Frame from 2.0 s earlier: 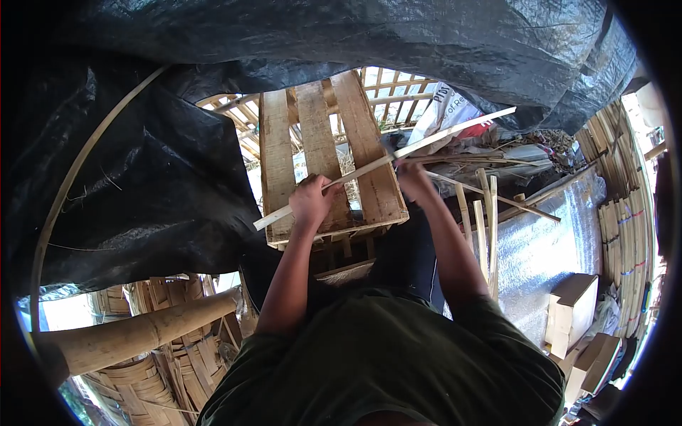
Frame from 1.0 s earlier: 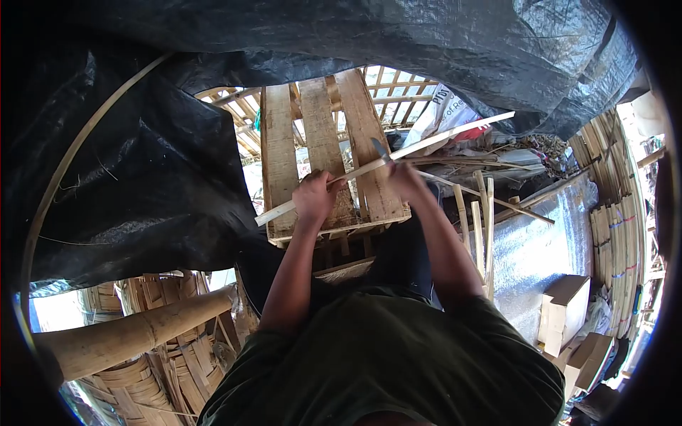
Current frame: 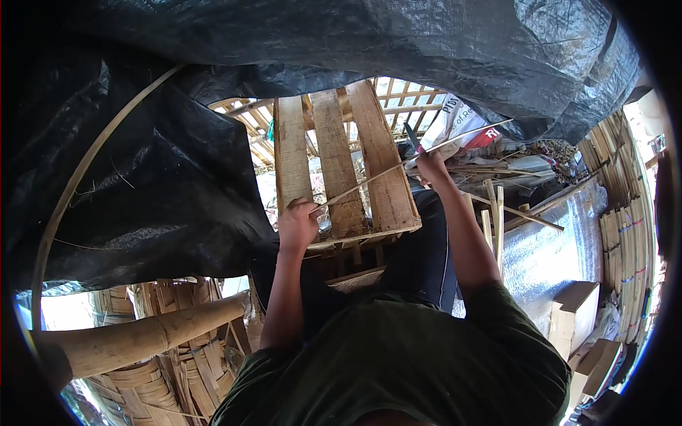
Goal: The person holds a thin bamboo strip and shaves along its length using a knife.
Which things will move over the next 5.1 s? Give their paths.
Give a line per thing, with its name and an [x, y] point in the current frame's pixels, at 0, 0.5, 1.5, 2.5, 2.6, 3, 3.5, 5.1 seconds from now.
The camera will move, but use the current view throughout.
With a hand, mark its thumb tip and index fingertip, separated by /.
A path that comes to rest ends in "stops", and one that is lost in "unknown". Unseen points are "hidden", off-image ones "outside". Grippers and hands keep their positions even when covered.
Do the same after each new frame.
thin bamboo strip: [396, 167] [407, 162] [404, 160] [410, 159] [411, 158] [411, 158] [411, 159] [404, 161]
knife with pink handle: [420, 148] [422, 157] [409, 168] [424, 156] [430, 154] [421, 158] [428, 159] [390, 174]
left hand: [315, 209]/[316, 206] [322, 202]/[322, 200] [324, 197]/[320, 198] stops
right hand: [418, 146]/[417, 164] [424, 164]/[423, 175] [411, 168]/[418, 178] [424, 160]/[424, 166] [429, 158]/[428, 166] [425, 164]/[424, 175] [426, 164]/[429, 170] [398, 180]/[401, 190]

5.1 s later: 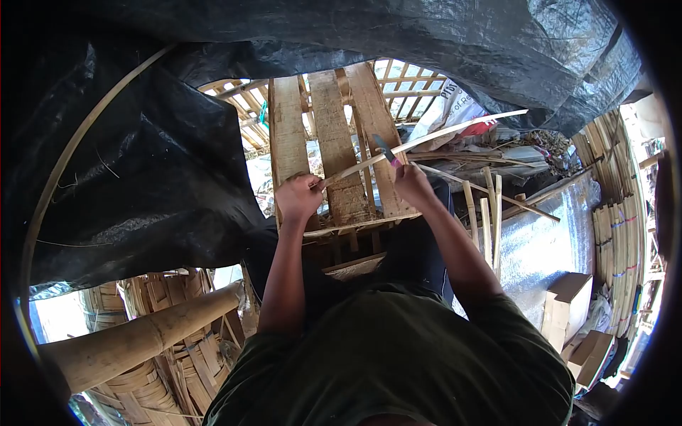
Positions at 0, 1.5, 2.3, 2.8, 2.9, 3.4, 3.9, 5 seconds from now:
knife with pink handle: [392, 159] [409, 159] [379, 170] [378, 168] [404, 157] [372, 169] [373, 170] [351, 175]
right hand: [400, 165]/[402, 175] [389, 182]/[398, 189] [385, 177]/[380, 192] [383, 172]/[381, 188] [393, 164]/[388, 178] [384, 171]/[380, 188] [374, 182]/[373, 195] [359, 182]/[357, 195]

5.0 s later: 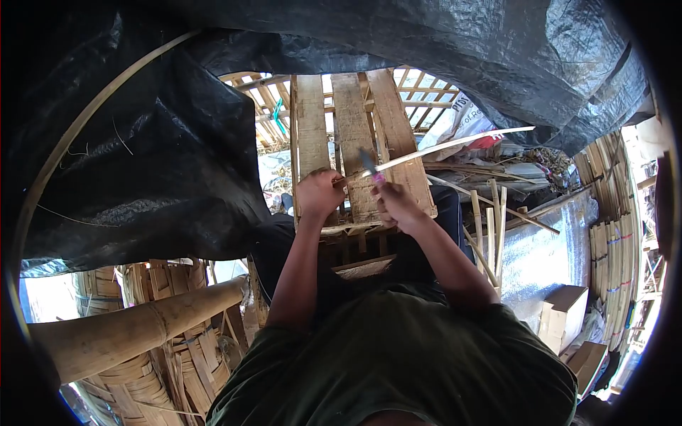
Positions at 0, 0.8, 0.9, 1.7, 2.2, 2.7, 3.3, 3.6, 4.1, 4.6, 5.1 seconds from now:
thin bamboo strip: [422, 152] [434, 144] [435, 144] [434, 147] [427, 148] [423, 153] [410, 176] [416, 177] [396, 174] [389, 176] [387, 173]
knife with pink handle: [374, 174] [454, 156] [446, 158] [451, 171] [441, 179] [448, 155] [428, 158] [472, 157] [432, 142] [397, 141] [412, 138]
left hand: [342, 181]/[339, 181] [336, 173]/[333, 173] [335, 175]/[331, 174] [332, 181]/[328, 180] [328, 185]/[325, 183] [335, 188]/[331, 187] [315, 201]/[315, 192] [330, 195]/[331, 182] [298, 205]/[299, 190] [306, 201]/[306, 188] [308, 172]/[311, 159]
right hand: [382, 181]/[378, 194] [447, 165]/[446, 161] [439, 164]/[438, 160] [437, 184]/[436, 179] [429, 189]/[431, 188] [435, 164]/[436, 171] [417, 167]/[417, 162] [453, 153]/[440, 150] [408, 150]/[412, 137] [380, 151]/[388, 128] [375, 142]/[387, 116]

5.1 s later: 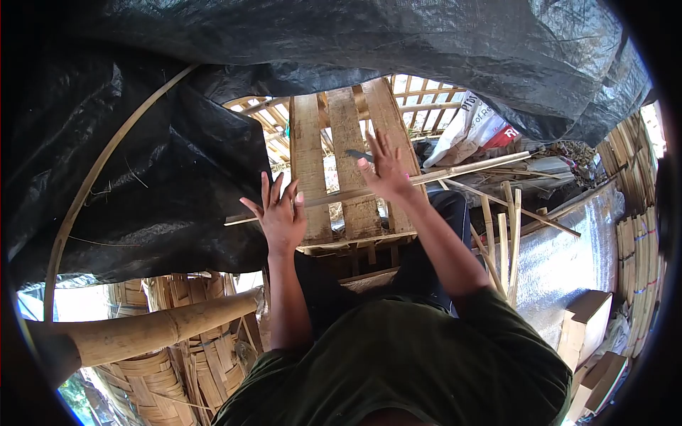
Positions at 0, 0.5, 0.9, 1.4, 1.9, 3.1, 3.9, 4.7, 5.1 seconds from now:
thin bamboo strip: [375, 190] [385, 187] [364, 189] [365, 191] [365, 191] [375, 189] [385, 189] [391, 186] [380, 191]
knife with pink handle: [369, 158] [369, 158] [369, 158] [369, 158] [369, 158] [365, 156] [447, 162] [430, 165] [429, 164]
left hand: [295, 196]/[297, 183] [298, 213]/[302, 202] [273, 225]/[271, 212] [322, 202]/[320, 165] [359, 194]/[362, 169] [356, 199]/[355, 190] [369, 199]/[361, 196] stops
right hand: [359, 160]/[372, 132] [399, 186]/[403, 161] [386, 183]/[385, 163] [348, 195]/[348, 165] [344, 180]/[341, 155] [374, 155]/[377, 153] [449, 164]/[449, 173] [433, 160]/[436, 167] [428, 164]/[429, 171]

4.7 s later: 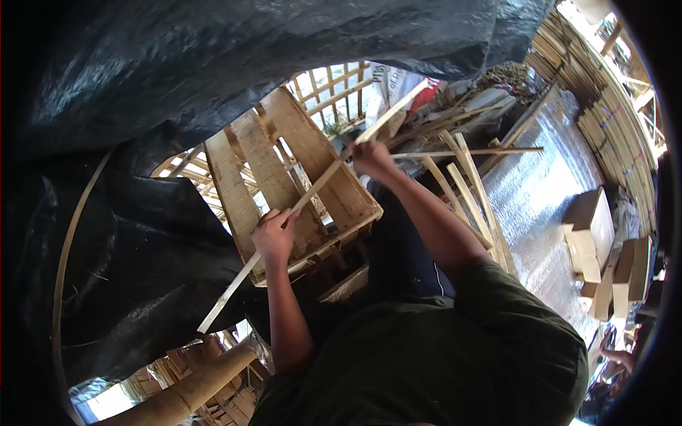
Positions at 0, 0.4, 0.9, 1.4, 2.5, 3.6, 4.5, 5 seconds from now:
thin bamboo strip: [314, 190] [305, 199] [299, 204] [297, 208] [292, 214] [287, 219] stops
knife with pink handle: [351, 150] [349, 149] [353, 144] [362, 137] [364, 141] [368, 134] [354, 143] [372, 134]
right hand: [350, 144]/[358, 150] [346, 150]/[353, 156] [354, 140]/[359, 147] [356, 135]/[360, 141] [372, 135]/[375, 148] [360, 142]/[365, 152] stops

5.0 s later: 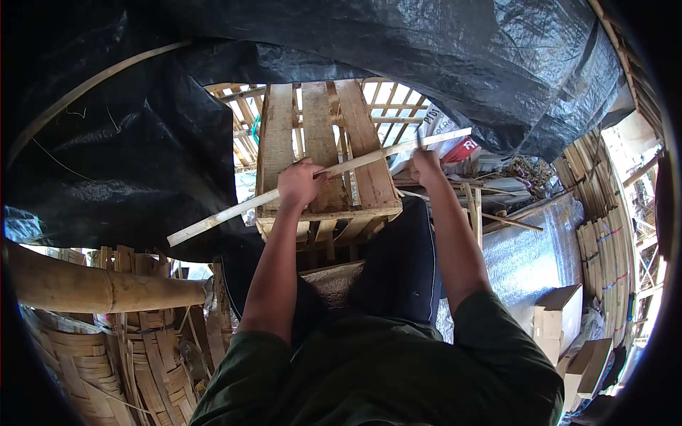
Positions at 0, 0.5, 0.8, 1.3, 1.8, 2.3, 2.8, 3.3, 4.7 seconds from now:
knife with pink handle: [420, 147] [415, 150] [392, 156] [398, 155] [422, 144] [412, 153] [397, 157] [390, 165] [360, 150]
right hand: [406, 149]/[404, 158] [399, 163]/[394, 166] [395, 162]/[396, 167] [396, 154]/[394, 162] [404, 157]/[402, 160] [406, 157]/[408, 165] [404, 153]/[404, 168] [396, 162]/[396, 172] [360, 160]/[366, 154]

